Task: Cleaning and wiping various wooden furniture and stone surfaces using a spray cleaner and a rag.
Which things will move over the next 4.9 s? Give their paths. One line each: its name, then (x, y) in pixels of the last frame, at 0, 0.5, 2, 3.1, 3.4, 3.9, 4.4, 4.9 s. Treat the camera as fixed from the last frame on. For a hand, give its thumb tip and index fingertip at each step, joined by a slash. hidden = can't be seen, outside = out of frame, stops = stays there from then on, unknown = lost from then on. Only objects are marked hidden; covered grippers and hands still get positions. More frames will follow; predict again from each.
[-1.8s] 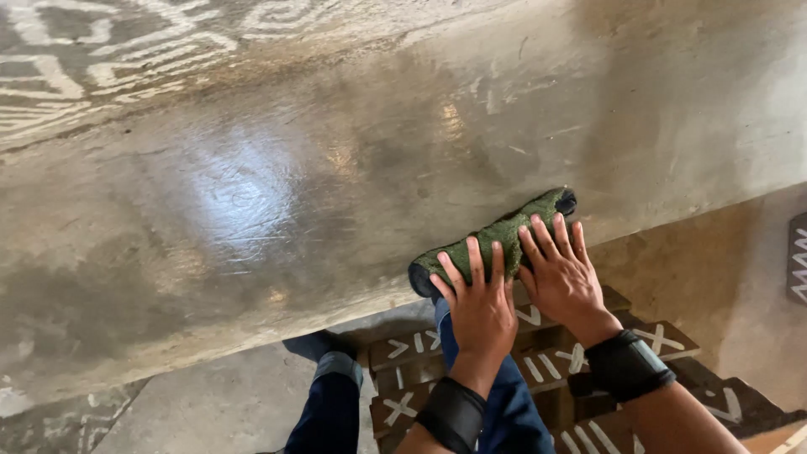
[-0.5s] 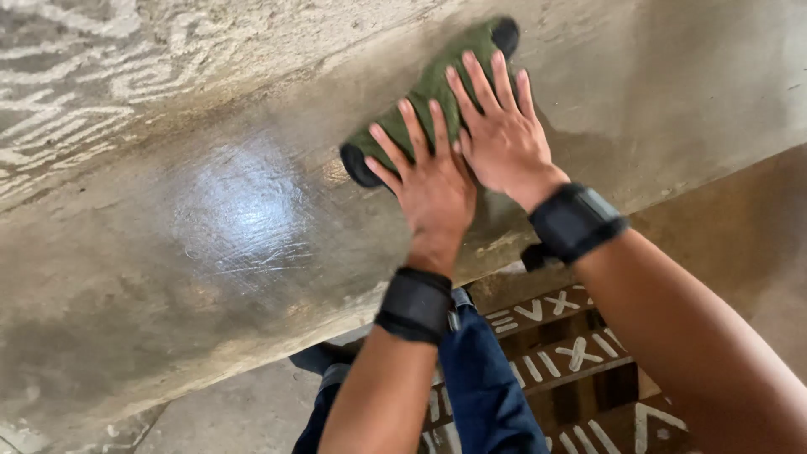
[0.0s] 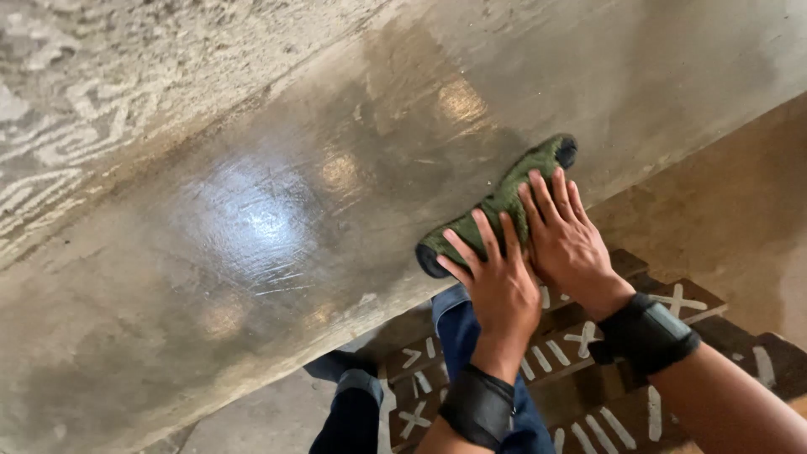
green cleaning rag: (498, 208) (488, 172) (202, 307) (204, 310) (201, 312) (201, 303) (155, 315) (106, 318)
left hand: (522, 258)/(501, 216) (512, 222)/(486, 187) outside outside outside outside outside outside
right hand: (526, 234)/(526, 185) (510, 196)/(508, 141) (222, 341)/(202, 315) (226, 339)/(202, 308) (225, 331)/(197, 305) (237, 321)/(207, 300) (189, 338)/(140, 314) (152, 327)/(92, 338)

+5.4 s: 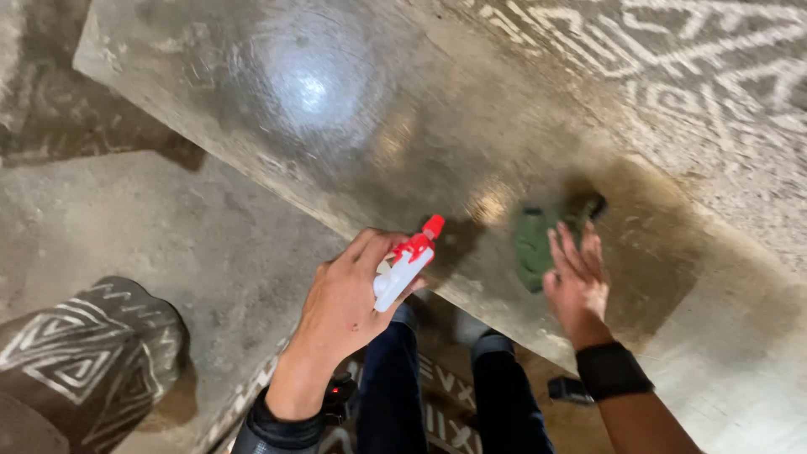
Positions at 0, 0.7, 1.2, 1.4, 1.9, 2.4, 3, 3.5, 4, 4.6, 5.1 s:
green cleaning rag: (555, 240) (619, 269) (504, 137) (494, 131) (532, 220) (665, 352) (690, 366) (691, 368) (693, 362) (713, 247) (587, 185)
white spray bottle with red nozzle: (401, 271) (520, 364) (472, 354) (458, 346) (531, 362) (641, 410) (698, 418) (656, 420) (684, 409) (625, 382) (550, 362)
left hand: (422, 280)/(406, 242) (546, 375)/(522, 334) (496, 359)/(471, 317) (494, 348)/(467, 307) (556, 370)/(540, 327) (665, 419)/(653, 382) (725, 429)/(696, 397) (688, 424)/(658, 400) (700, 420)/(680, 384) (641, 392)/(626, 356) (565, 368)/(548, 333)
right hand: (555, 267)/(550, 229) (598, 291)/(624, 256) (487, 168)/(489, 111) (463, 161)/(476, 97) (526, 258)/(519, 216) (652, 386)/(662, 350) (669, 396)/(685, 362) (671, 396)/(686, 363) (670, 388)/(694, 353) (677, 236)/(737, 227) (548, 208)/(571, 169)

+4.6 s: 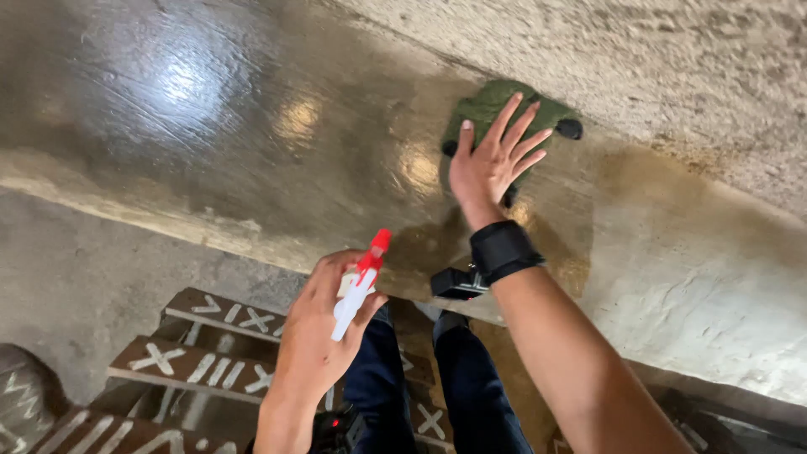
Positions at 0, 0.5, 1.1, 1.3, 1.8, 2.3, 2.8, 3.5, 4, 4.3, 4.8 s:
green cleaning rag: (502, 129) (315, 80) (479, 301) (558, 305) (599, 193) (562, 174) (557, 317) (636, 322) (647, 312) stops
white spray bottle with red nozzle: (357, 290) (259, 290) (350, 319) (417, 335) (504, 357) (501, 354) (535, 371) (651, 377) (713, 390) (728, 391) (734, 385)
left hand: (384, 299)/(361, 261) (287, 293)/(262, 257) (381, 317)/(356, 279) (442, 334)/(415, 298) (525, 360)/(505, 323) (521, 357)/(504, 318) (552, 376)/(539, 336) (667, 381)/(644, 356) (729, 396)/(719, 367) (755, 403)/(740, 366) (757, 396)/(731, 369)
right hand: (465, 127)/(515, 98) (292, 122)/(279, 62) (481, 333)/(457, 307) (558, 337)/(548, 303) (563, 210)/(608, 177) (533, 198)/(561, 158) (547, 356)/(542, 319) (622, 352)/(636, 315) (619, 364)/(625, 323) (615, 352)/(629, 317) (624, 358)/(630, 322)

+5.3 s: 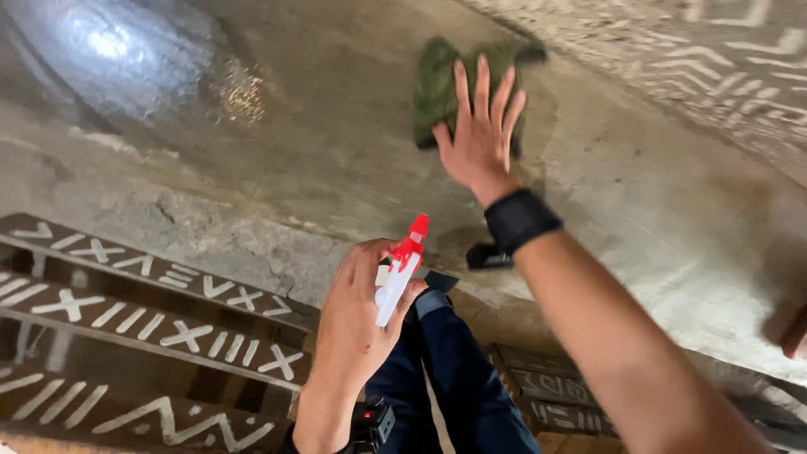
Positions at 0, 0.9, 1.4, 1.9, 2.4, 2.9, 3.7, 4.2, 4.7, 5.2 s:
green cleaning rag: (467, 91) (614, 137) (615, 182) (480, 262) (637, 212) (652, 144) (535, 277) (666, 297) (670, 298) (673, 297)
white spray bottle with red nozzle: (396, 277) (418, 287) (475, 343) (488, 360) (529, 353) (514, 328) (501, 344) (562, 365) (637, 378) (680, 379)
left hand: (424, 283)/(396, 246) (440, 297)/(424, 263) (496, 343)/(475, 314) (509, 359)/(489, 333) (551, 353)/(531, 322) (533, 335)/(520, 302) (518, 347)/(508, 305) (578, 372)/(565, 342) (654, 394)/(639, 357) (698, 396)/(683, 356)
right hand: (435, 132)/(462, 68) (607, 186)/(624, 139) (590, 224)/(608, 186) (483, 294)/(454, 279) (628, 242)/(645, 211) (611, 149)/(650, 136) (531, 309)/(528, 273) (648, 323)/(676, 296) stops

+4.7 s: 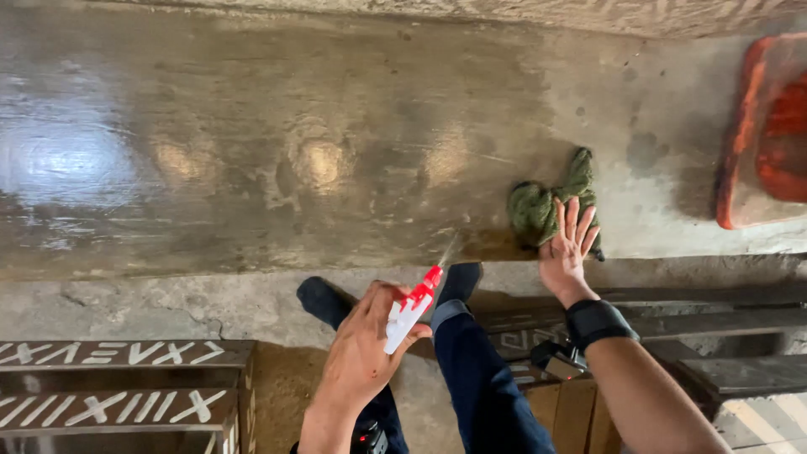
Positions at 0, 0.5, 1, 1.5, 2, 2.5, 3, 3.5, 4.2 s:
green cleaning rag: (555, 208) (554, 206) (559, 157) (541, 88) (543, 122) (607, 236) (638, 163) (585, 97) (667, 203)
white spray bottle with red nozzle: (406, 315) (461, 301) (482, 285) (484, 264) (499, 257) (538, 242) (606, 244) (587, 238) (591, 242)
left hand: (429, 327)/(405, 292) (488, 313)/(463, 273) (504, 297)/(481, 254) (508, 276)/(482, 236) (523, 263)/(496, 219) (562, 252)/(540, 209) (627, 255)/(602, 216) (608, 249)/(588, 211) (610, 250)/(588, 212)
right hand: (547, 245)/(559, 201) (543, 246)/(557, 204) (552, 201)/(561, 153) (545, 117)/(525, 79) (544, 165)/(533, 121) (615, 267)/(594, 234) (645, 201)/(629, 163) (589, 132)/(573, 93) (669, 243)/(666, 204)

